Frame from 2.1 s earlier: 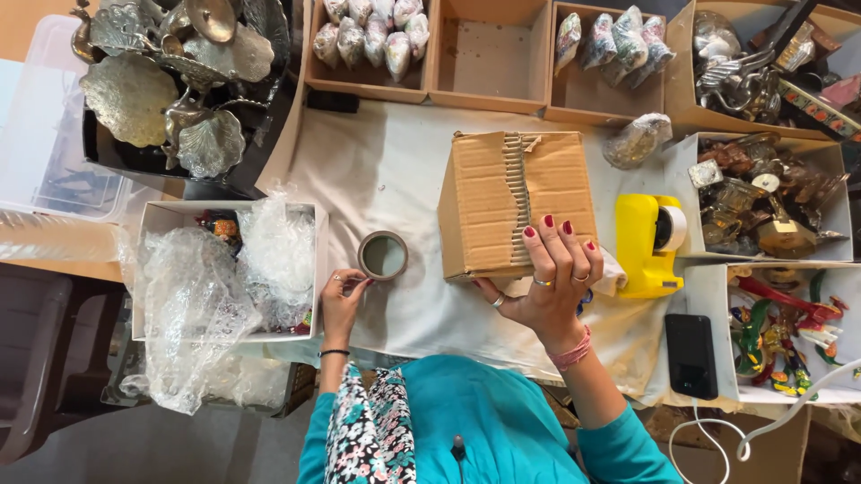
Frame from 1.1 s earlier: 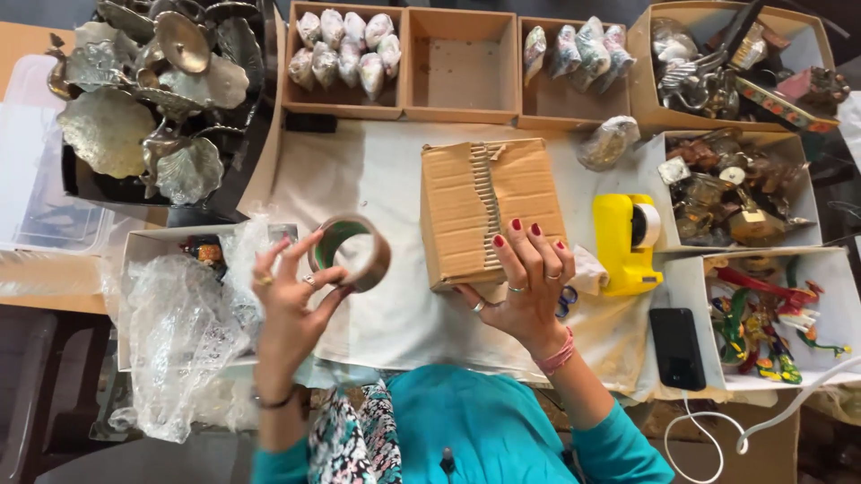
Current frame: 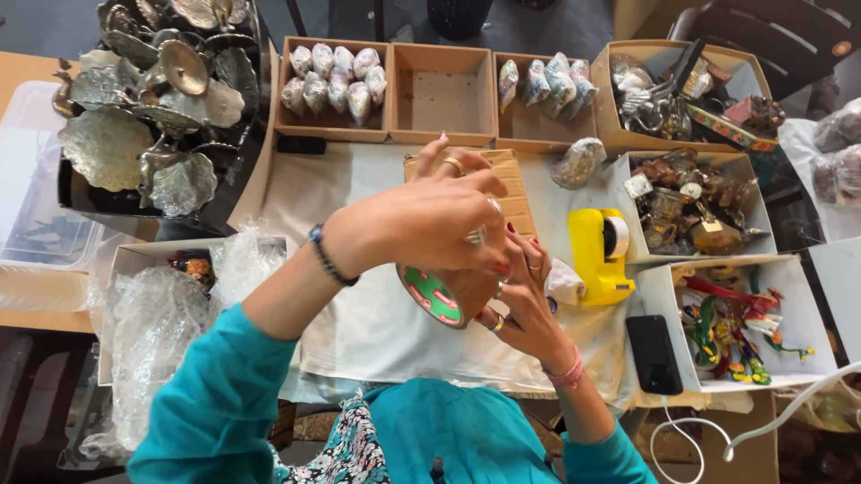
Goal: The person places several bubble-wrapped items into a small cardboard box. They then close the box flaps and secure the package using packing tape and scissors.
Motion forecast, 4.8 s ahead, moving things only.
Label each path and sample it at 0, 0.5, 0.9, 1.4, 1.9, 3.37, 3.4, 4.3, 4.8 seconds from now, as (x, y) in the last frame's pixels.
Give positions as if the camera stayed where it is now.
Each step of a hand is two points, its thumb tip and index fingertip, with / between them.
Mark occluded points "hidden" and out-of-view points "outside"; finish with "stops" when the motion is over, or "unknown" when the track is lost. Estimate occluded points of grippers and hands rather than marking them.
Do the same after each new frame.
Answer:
brown packing tape roll: (447, 289) (443, 295) (440, 297) (444, 302) (445, 299) (428, 268) (429, 270) (540, 366) (575, 335)
left hand: (485, 286)/(482, 264) (425, 259)/(413, 259) (447, 249)/(427, 255) (448, 264)/(428, 269) (441, 275)/(428, 250) (442, 333)/(454, 308) (446, 340)/(456, 315) (528, 266)/(521, 259) (540, 161)/(534, 144)
right hand: (465, 319)/(468, 280) (460, 320)/(461, 281) (458, 321)/(459, 283) (458, 321)/(456, 282) (459, 321)/(459, 280) (465, 306)/(467, 275) (469, 303)/(468, 275) (546, 430)/(544, 380) (585, 391)/(590, 336)

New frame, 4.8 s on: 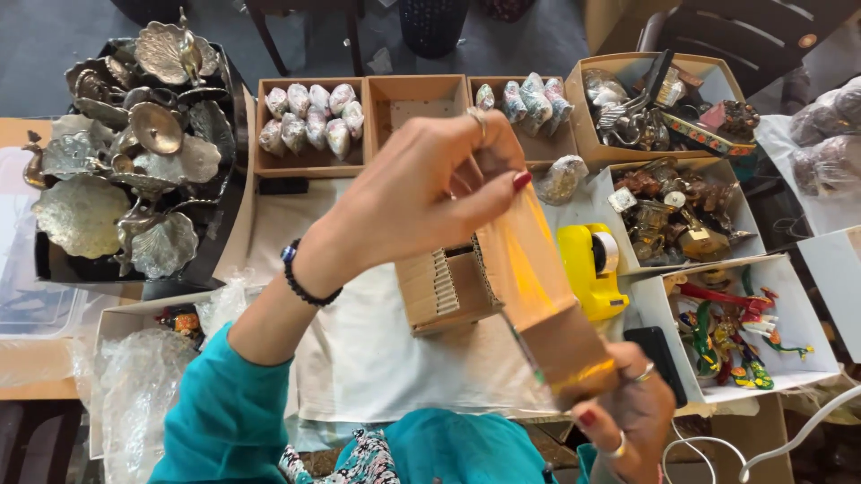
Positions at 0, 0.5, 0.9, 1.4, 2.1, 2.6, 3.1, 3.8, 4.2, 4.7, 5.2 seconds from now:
small cardboard box: (447, 276) (447, 276) (447, 276) (447, 276) (447, 276) (462, 268) (473, 267) (473, 297) (458, 289) (450, 274) (461, 284)
brown packing tape roll: (568, 356) (600, 349) (594, 329) (635, 307) (773, 338) (769, 314) (630, 189) (535, 256) (485, 239) (468, 223) (480, 193)
left hand: (517, 192)/(511, 175) (498, 244)/(499, 233) (489, 274)/(496, 262) (461, 321)/(461, 312) (402, 304)/(381, 273) (453, 278)/(480, 231) (480, 288)/(472, 237) (443, 270)/(436, 258) (442, 256)/(358, 255) (442, 252)/(347, 242) (443, 254)/(378, 221)
right hand: (583, 411)/(583, 353) (602, 345)/(620, 328) (596, 319)/(606, 283) (577, 324)/(598, 293) (663, 374)/(676, 366) (682, 367)/(702, 350) (598, 208)/(627, 186) (497, 219)/(494, 219) (433, 204)/(438, 210) (420, 207)/(424, 201) (419, 227)/(427, 212)

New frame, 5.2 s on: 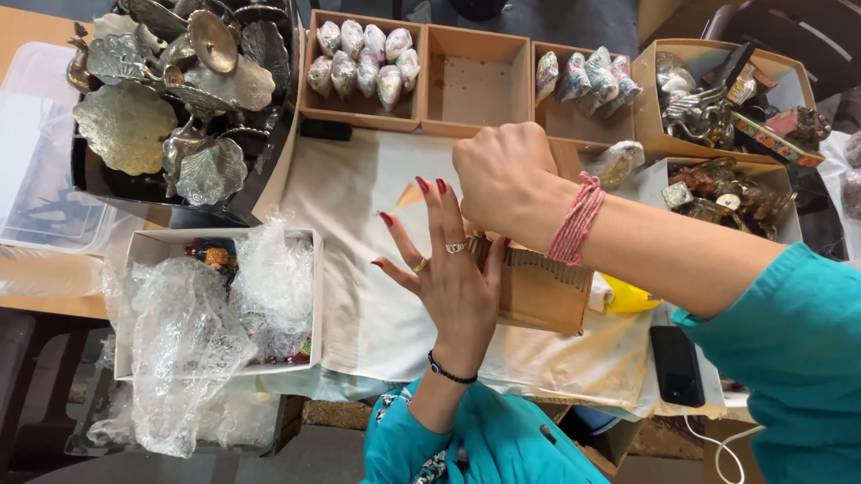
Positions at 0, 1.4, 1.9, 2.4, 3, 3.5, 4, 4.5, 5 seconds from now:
brown packing tape roll: (554, 175) (580, 204) (590, 215) (582, 229) (623, 259) (665, 293) (686, 319) (698, 319) (670, 317)
left hand: (502, 235)/(442, 189) (499, 245)/(457, 205) (498, 248)/(464, 213) (500, 247)/(463, 215) (491, 246)/(459, 218) (482, 247)/(459, 219) (480, 248)/(458, 220) (477, 263)/(455, 218) (489, 278)/(472, 216)
right hand: (480, 201)/(490, 186) (498, 219)/(507, 221) (521, 220)/(528, 216) (537, 239)/(585, 220) (615, 298)/(624, 229) (660, 328)/(679, 262) (670, 341)/(685, 282) (698, 343)/(708, 299) (673, 336)/(670, 299)

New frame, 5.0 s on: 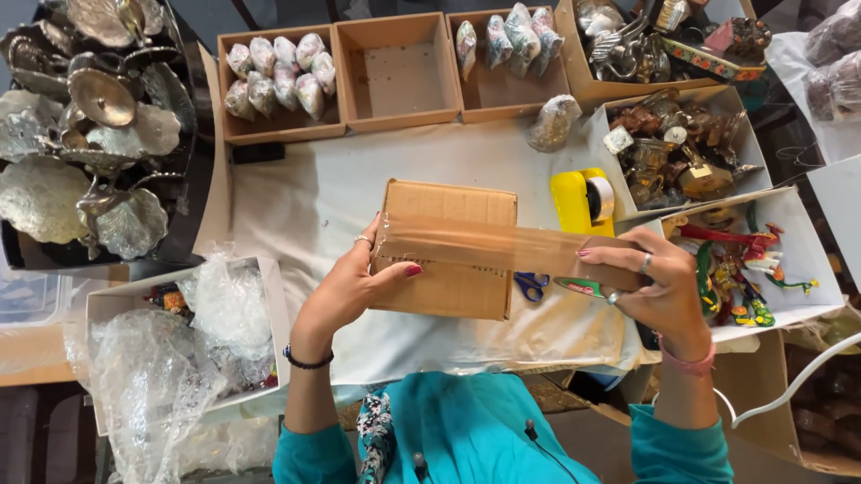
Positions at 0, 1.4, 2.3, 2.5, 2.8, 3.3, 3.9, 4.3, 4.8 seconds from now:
brown packing tape roll: (601, 266) (534, 278) (537, 269) (541, 269) (537, 268) (535, 268) (537, 257) stops
blue-handled scissors: (529, 284) hidden hidden hidden hidden hidden (544, 280) (538, 294) (589, 346)
left hand: (414, 268)/(394, 208) (518, 168)/(479, 89) (485, 183)/(443, 197) (549, 218)/(506, 204) (521, 238)/(512, 203) (506, 235)/(509, 212) (500, 227)/(501, 215) (517, 227)/(508, 215) (534, 210)/(530, 202)
right hand: (608, 285)/(592, 249) (534, 285)/(518, 258) (535, 278)/(521, 253) (535, 278)/(521, 252) (541, 278)/(525, 248) (524, 281)/(523, 245) (520, 288)/(535, 254) (541, 299)/(549, 290) (610, 383)/(550, 368)

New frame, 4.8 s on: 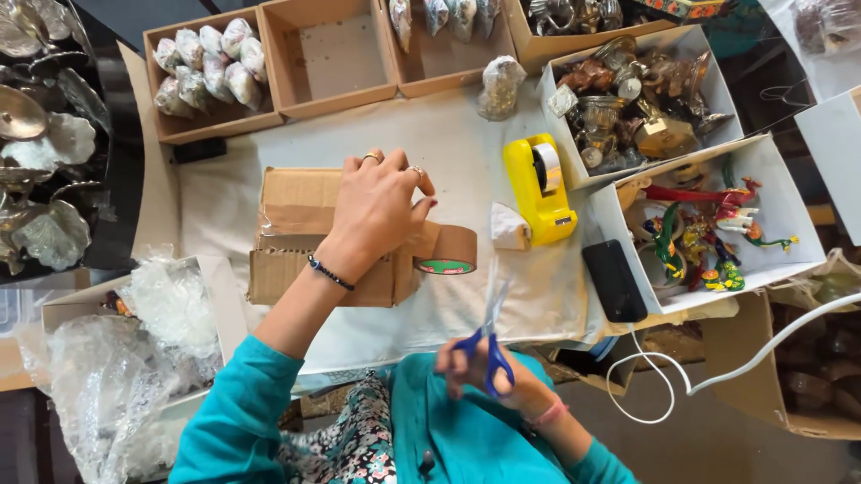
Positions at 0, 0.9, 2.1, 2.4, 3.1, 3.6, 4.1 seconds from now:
brown packing tape roll: (445, 250) (445, 250) (469, 250) (468, 249) (607, 173) (453, 70) (470, 100)
blue-handled scissors: (488, 343) (423, 288) (427, 304) (428, 304) (506, 293) (504, 309) (504, 309)
left hand: (429, 202)/(424, 194) (422, 196)/(427, 195) (488, 259)/(483, 236) (490, 256)/(480, 232) (572, 190)/(581, 166) (433, 96)/(433, 73) (453, 121)/(452, 101)
right hand: (507, 381)/(463, 365) (446, 320)/(412, 329) (446, 325)/(413, 340) (440, 325)/(418, 344) (495, 315)/(509, 307) (412, 283)/(421, 272) (436, 256)/(449, 262)

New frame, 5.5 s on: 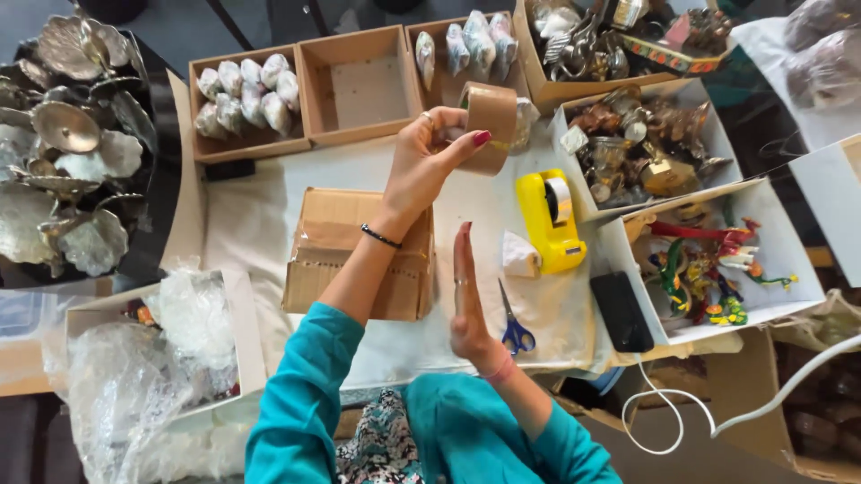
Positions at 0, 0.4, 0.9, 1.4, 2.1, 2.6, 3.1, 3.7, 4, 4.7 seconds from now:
brown packing tape roll: (484, 128) (489, 116) (484, 151) (493, 181) (523, 215) (388, 194) (460, 220) (399, 245) (385, 235) (382, 237)
left hand: (483, 132)/(480, 118) (481, 137)/(476, 125) (472, 169)/(477, 148) (417, 203)/(427, 186) (399, 306)/(389, 305) (263, 239)/(258, 250) (363, 284)/(370, 262) (287, 218)/(302, 227) (329, 209)/(334, 220) (307, 212)/(324, 208)
right hand: (451, 311)/(455, 235) (447, 300)/(444, 261) (491, 237)/(515, 197) (538, 211)/(537, 159) (577, 277)/(588, 255) (359, 253)/(410, 176) (536, 257)/(482, 238) (427, 225)/(470, 213) (338, 216)/(381, 200) (344, 243)/(371, 197)

